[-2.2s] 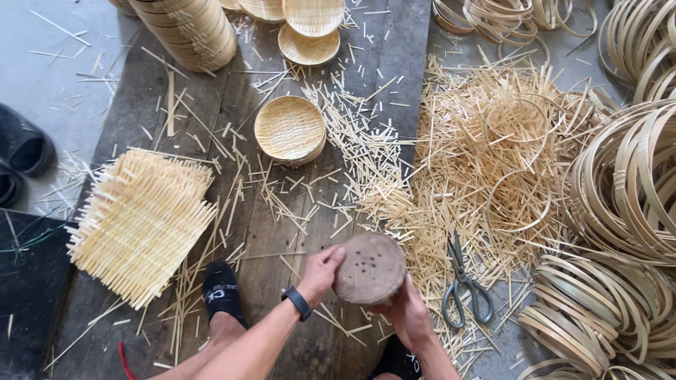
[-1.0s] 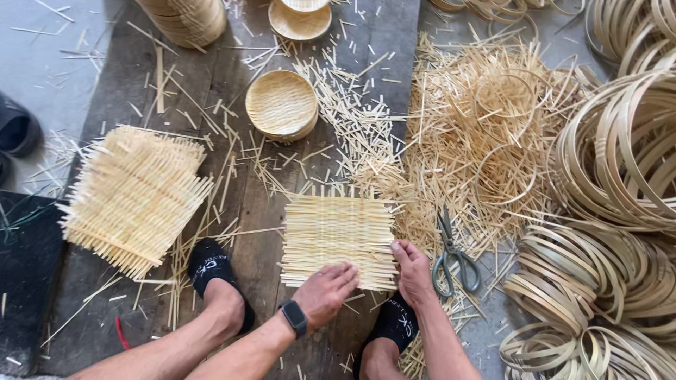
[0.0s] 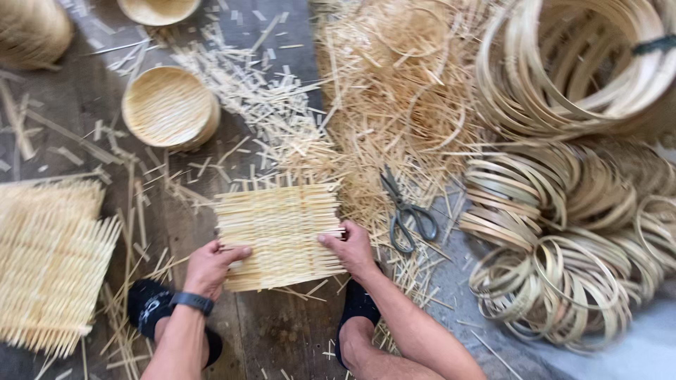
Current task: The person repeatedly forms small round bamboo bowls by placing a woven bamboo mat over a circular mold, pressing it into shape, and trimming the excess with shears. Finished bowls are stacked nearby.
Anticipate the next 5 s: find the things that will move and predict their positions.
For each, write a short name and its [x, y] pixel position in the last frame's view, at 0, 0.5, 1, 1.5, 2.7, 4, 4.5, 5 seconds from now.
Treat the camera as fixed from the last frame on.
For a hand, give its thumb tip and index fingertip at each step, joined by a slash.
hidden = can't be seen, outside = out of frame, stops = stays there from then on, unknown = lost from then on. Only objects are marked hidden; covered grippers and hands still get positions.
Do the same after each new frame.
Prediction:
woven bamboo mat / bowl body: [280, 234] [294, 223] stops
thin bamboo ring: [576, 273] [576, 273] [577, 266] [392, 264] [354, 329] [309, 240] [299, 219] [299, 221]
left hand: [247, 252]/[242, 243] [222, 238]/[192, 226] [220, 203]/[197, 189] [342, 239]/[361, 235] [284, 241]/[307, 287] [249, 210]/[248, 239] [253, 219]/[252, 213] [259, 224]/[253, 220]
right hand: [320, 238]/[331, 237] [513, 232]/[532, 229] [565, 291]/[568, 289] [457, 287]/[475, 237] [306, 295]/[306, 285] [369, 208]/[374, 247] [335, 211]/[339, 207] [332, 212]/[334, 205]

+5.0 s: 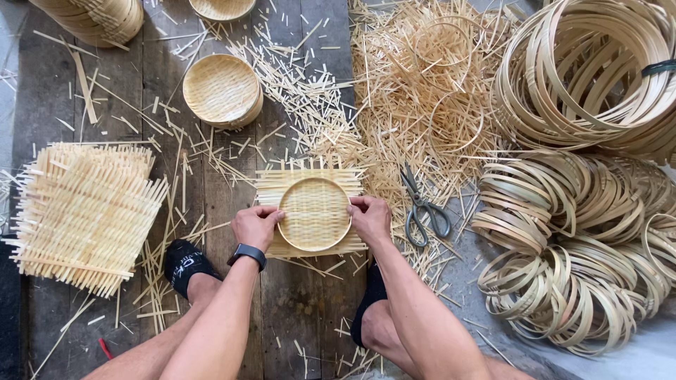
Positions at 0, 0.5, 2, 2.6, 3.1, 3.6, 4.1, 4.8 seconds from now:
round wooden mold with block handle: hidden hidden hidden hidden hidden [323, 196] [314, 211] [330, 204]
woven bamboo mat / bowl body: [313, 211] [313, 211] [316, 205] [311, 213] [313, 221] [321, 205] [311, 212] [327, 203]
metal shears: [419, 206] [419, 206] [419, 206] [419, 206] [419, 206] [419, 206] [406, 215] [391, 219]
left hand: [280, 212]/[274, 207] [282, 214]/[277, 210] [315, 178]/[314, 177] [312, 176]/[315, 177] [312, 180]/[313, 179] [311, 234]/[324, 227] [335, 225]/[315, 187] [347, 227]/[320, 182]
right hand: [349, 206]/[351, 200] [350, 208]/[353, 202] [300, 236]/[296, 204] [313, 196]/[319, 175] [326, 176]/[323, 190] [457, 199]/[468, 211] [409, 238]/[424, 226] [390, 232]/[409, 216]

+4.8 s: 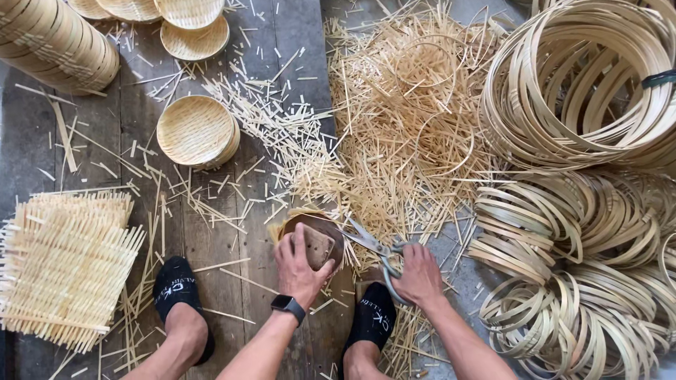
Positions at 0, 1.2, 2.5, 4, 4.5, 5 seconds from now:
metal shears: [382, 251] [377, 244] [387, 243] [377, 246] [376, 244] [385, 237]
left hand: [332, 266]/[300, 221] [334, 264]/[304, 227] [330, 280]/[309, 232] [330, 281]/[317, 227] [329, 272]/[309, 227] [327, 278]/[327, 232]
right hand: [380, 267]/[401, 248] [395, 250]/[400, 252] [390, 259]/[407, 241] [393, 253]/[401, 252] [392, 249]/[396, 247] [393, 246]/[407, 244]

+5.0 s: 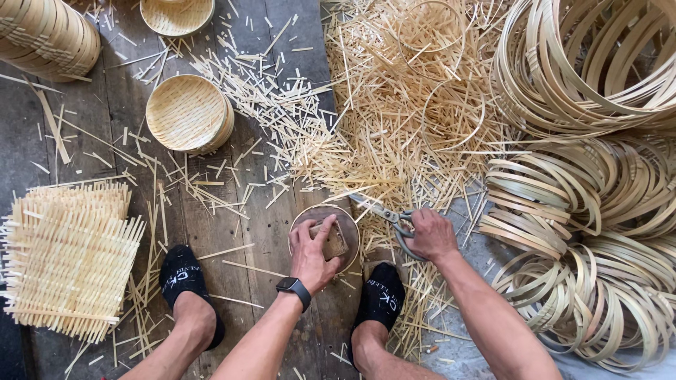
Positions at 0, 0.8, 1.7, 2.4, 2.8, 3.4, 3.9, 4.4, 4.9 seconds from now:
round wooden mold with block handle: [324, 239] [328, 245] [329, 247] [336, 245] [334, 243] [333, 231] [328, 227] [328, 227] [356, 231]
metal shears: [393, 218] [390, 221] [421, 179] [410, 199] stops
left hand: [335, 263]/[332, 216] [343, 269]/[342, 224] [316, 214]/[308, 211] [328, 209]/[325, 204] [305, 231]/[300, 228] [310, 249]/[314, 246] [306, 243]/[310, 238] [305, 245]/[296, 222] [335, 221]/[335, 206]
right hand: [402, 226]/[417, 224] [401, 232]/[410, 228] [423, 199]/[435, 203] [355, 223]/[357, 218] [363, 236]/[361, 236] [358, 242]/[358, 250] [349, 250]/[345, 247] [360, 247]/[368, 229] [343, 250]/[365, 230]

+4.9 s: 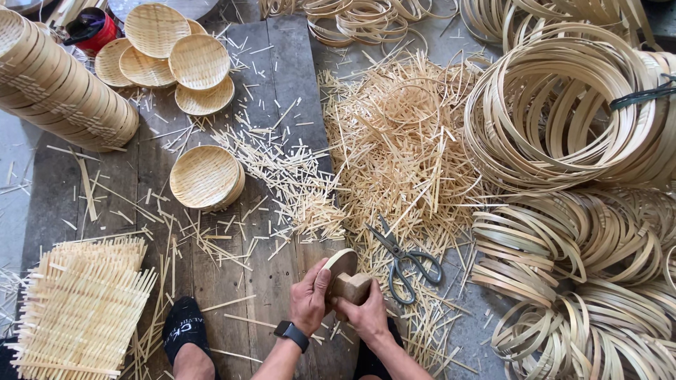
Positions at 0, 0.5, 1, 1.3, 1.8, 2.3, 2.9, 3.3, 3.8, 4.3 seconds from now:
round wooden mold with block handle: [343, 279] [362, 283] [410, 290] [409, 286] [405, 282] [401, 280] [310, 284] [303, 285] [303, 285] hidden
woven bamboo mat / bowl body: [336, 274] [311, 282] [287, 276] [293, 262] [200, 174] [202, 176] [211, 167] stops
square woven bamboo mat: hidden hidden hidden hidden [72, 324] [72, 324] [72, 324] [71, 318] [36, 286] [298, 303]
left hand: [326, 272]/[327, 259] [281, 258]/[289, 275] [304, 296]/[286, 273] [280, 304]/[301, 286] [203, 202]/[212, 195] [212, 207]/[210, 189] [266, 276]/[257, 258] [138, 325]/[116, 318] [128, 286]/[124, 279] [320, 359]/[325, 343]
right hand: [334, 300]/[355, 282] [370, 299]/[372, 285] [404, 302]/[435, 278] [406, 298]/[438, 276] [405, 296]/[439, 272] [404, 291]/[439, 270] [335, 285]/[335, 283] [351, 292]/[348, 302] [363, 280]/[350, 283] [350, 283]/[346, 277]

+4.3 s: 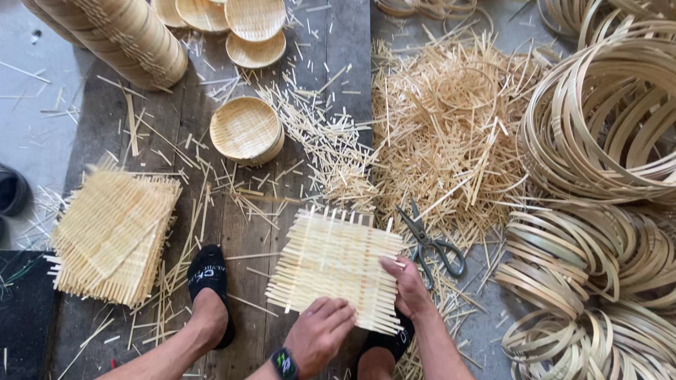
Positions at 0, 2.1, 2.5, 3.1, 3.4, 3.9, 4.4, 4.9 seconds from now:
square woven bamboo mat: [336, 269] [362, 242] stops
thin bamboo ring: hidden outside outside [477, 290] [442, 294] [428, 307] hidden hidden
right hand: [383, 261]/[378, 255] outside outside [544, 311]/[519, 303] [519, 299]/[483, 289] [462, 284]/[432, 278] [518, 194]/[505, 188] [625, 373]/outside

